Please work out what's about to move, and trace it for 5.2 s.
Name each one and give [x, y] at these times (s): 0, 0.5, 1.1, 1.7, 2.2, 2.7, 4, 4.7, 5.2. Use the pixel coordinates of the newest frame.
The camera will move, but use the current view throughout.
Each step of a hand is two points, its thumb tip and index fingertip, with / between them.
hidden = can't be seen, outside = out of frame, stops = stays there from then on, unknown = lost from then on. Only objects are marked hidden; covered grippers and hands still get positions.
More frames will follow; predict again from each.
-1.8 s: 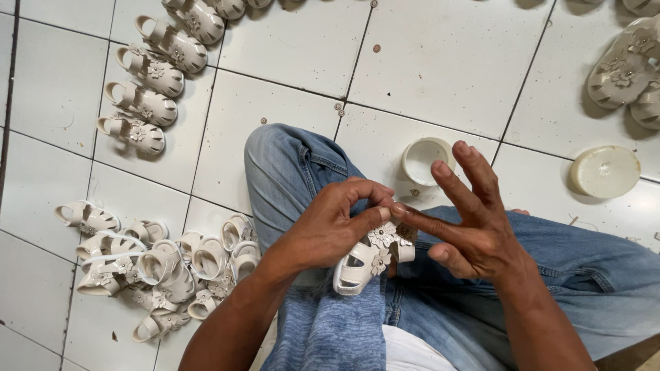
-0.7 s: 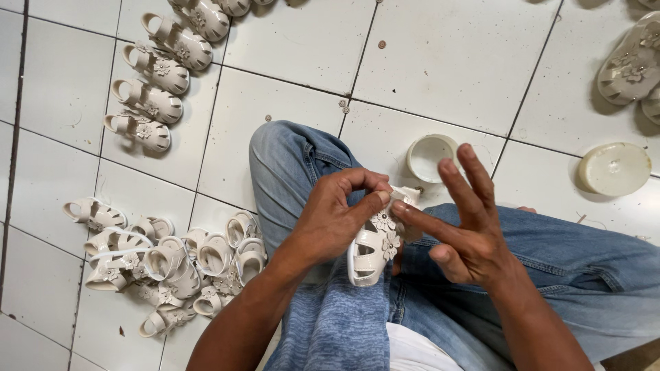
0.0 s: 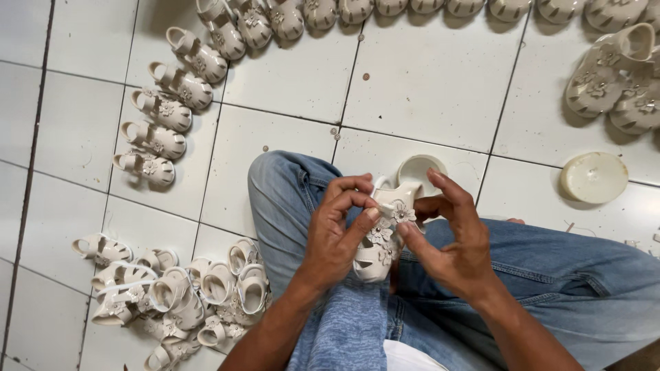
cream toddler sandal with flowers: [384, 229] [401, 209] [388, 247] [347, 178] [331, 170] [349, 145] [375, 155] [376, 159] [357, 156]
left hand: [379, 213]/[378, 212] [395, 217]/[385, 180] [337, 189]/[397, 199] [343, 195]/[332, 154] [315, 170]/[322, 148] [334, 138]/[340, 137] [372, 153]/[360, 145] [375, 157]/[359, 147] [349, 153]/[342, 149]
right hand: [403, 228]/[434, 173] [421, 219]/[450, 165] [418, 217]/[422, 165] [429, 193]/[443, 163] [406, 205]/[427, 183] [411, 211]/[432, 203] [401, 205]/[397, 183] [396, 214]/[399, 190] [418, 207]/[432, 196]

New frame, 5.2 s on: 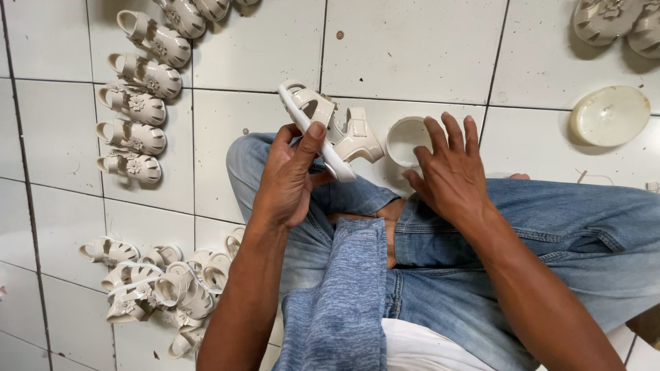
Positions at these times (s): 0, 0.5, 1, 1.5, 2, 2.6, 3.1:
cream toddler sandal with flowers: [330, 130] [325, 134] [352, 139] [341, 144] [381, 203] [421, 135] [539, 29]
left hand: [315, 129]/[317, 123] [315, 133]/[315, 123] [345, 141]/[337, 127] [339, 152]/[330, 133] [362, 182]/[368, 163] [329, 177]/[335, 151] [298, 164]/[328, 156]
right hand: [411, 174]/[425, 161] [396, 199]/[391, 181] [383, 195]/[383, 171] [398, 189]/[396, 163] [395, 204]/[408, 149] [437, 133]/[435, 83] [489, 70]/[588, 14]

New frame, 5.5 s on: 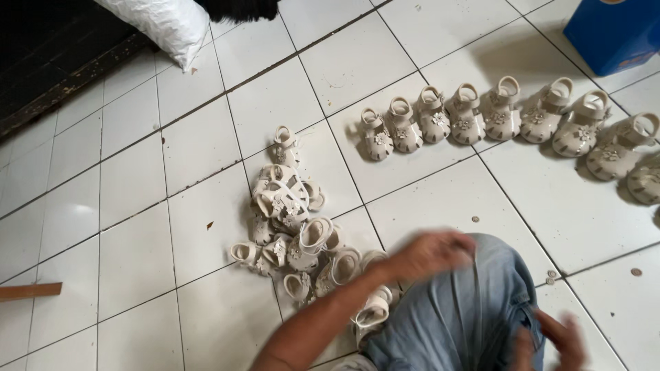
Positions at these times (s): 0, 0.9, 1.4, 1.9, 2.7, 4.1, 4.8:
cream toddler sandal with flowers: [286, 147] [339, 142] [614, 328] outside outside outside outside
left hand: [461, 262]/[472, 248] [340, 143]/[339, 135] [573, 306]/[585, 272] outside outside outside outside
right hand: [532, 332]/[555, 320] [431, 253]/[458, 221] [577, 342]/outside outside outside outside outside

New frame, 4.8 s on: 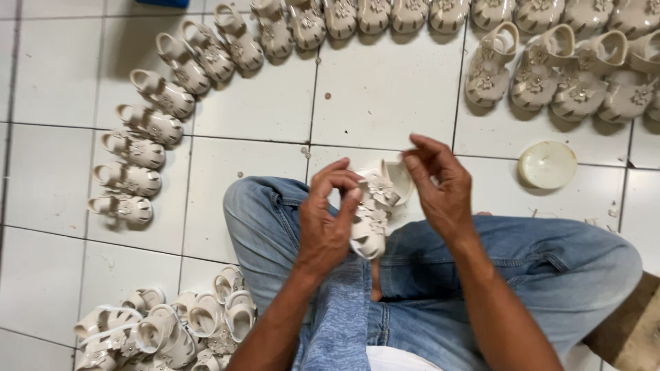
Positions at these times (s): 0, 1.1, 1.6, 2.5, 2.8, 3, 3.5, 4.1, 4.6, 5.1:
cream toddler sandal with flowers: [373, 211] [334, 220] [342, 256] [341, 259] [338, 263] [336, 261] [347, 232] [349, 256] [340, 259] [314, 196]
left hand: [362, 193]/[361, 193] [335, 200]/[328, 203] [354, 225]/[347, 226] [355, 224]/[352, 229] [356, 225]/[352, 230] [355, 225]/[349, 230] [340, 217]/[341, 216] [337, 248]/[346, 195] [290, 205]/[330, 187] [303, 218]/[297, 171]
right hand: [402, 165]/[408, 140] [418, 214]/[391, 198] [409, 236]/[368, 214] [404, 266]/[373, 238] [404, 251]/[372, 230] [401, 252]/[367, 232] [370, 243]/[393, 194] [412, 192]/[426, 148] [369, 217]/[370, 175] [391, 203]/[414, 149]

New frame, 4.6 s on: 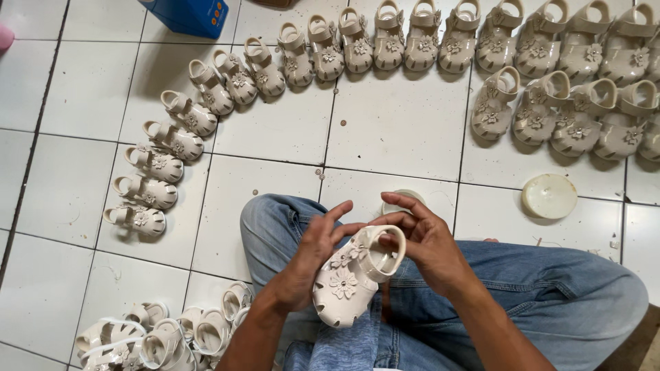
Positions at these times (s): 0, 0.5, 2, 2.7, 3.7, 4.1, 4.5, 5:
cream toddler sandal with flowers: [357, 274] [335, 212] [343, 190] [353, 200] [337, 200] [341, 204] stops
left hand: [316, 218]/[348, 206] [326, 232]/[319, 189] [328, 186]/[330, 186] [342, 197]/[337, 191] [322, 194]/[325, 193] [325, 198]/[330, 194] [329, 201]/[334, 195] [331, 202]/[333, 194]
right hand: [385, 235]/[386, 196] [403, 225]/[426, 174] [389, 245]/[370, 218] [379, 245]/[373, 225] [401, 226]/[407, 206] [401, 220]/[411, 220] [407, 222]/[415, 218] [395, 264]/[385, 239]

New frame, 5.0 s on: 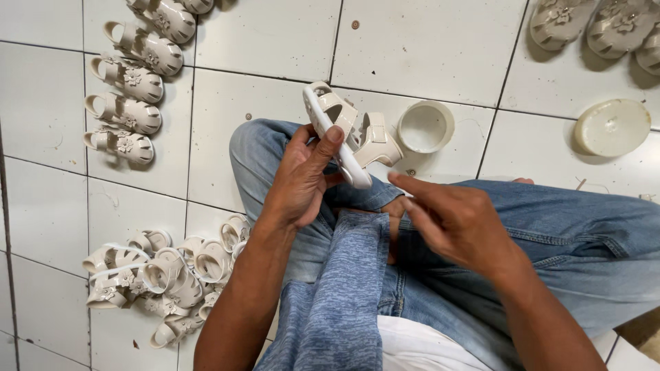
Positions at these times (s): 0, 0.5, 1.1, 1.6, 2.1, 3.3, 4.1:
cream toddler sandal with flowers: [351, 135] [358, 140] [360, 146] [372, 215] [442, 113] outside outside
left hand: [332, 132]/[337, 121] [347, 137]/[345, 126] [353, 155]/[344, 127] [382, 201]/[387, 179] [338, 126]/[347, 114] [285, 120]/[329, 122] [341, 154]/[361, 140]
right hand: [407, 209]/[397, 179] [387, 202]/[385, 171] [419, 176]/[439, 138] [390, 223]/[391, 179] [462, 106]/[465, 46] [477, 20]/outside [558, 195]/[606, 172]

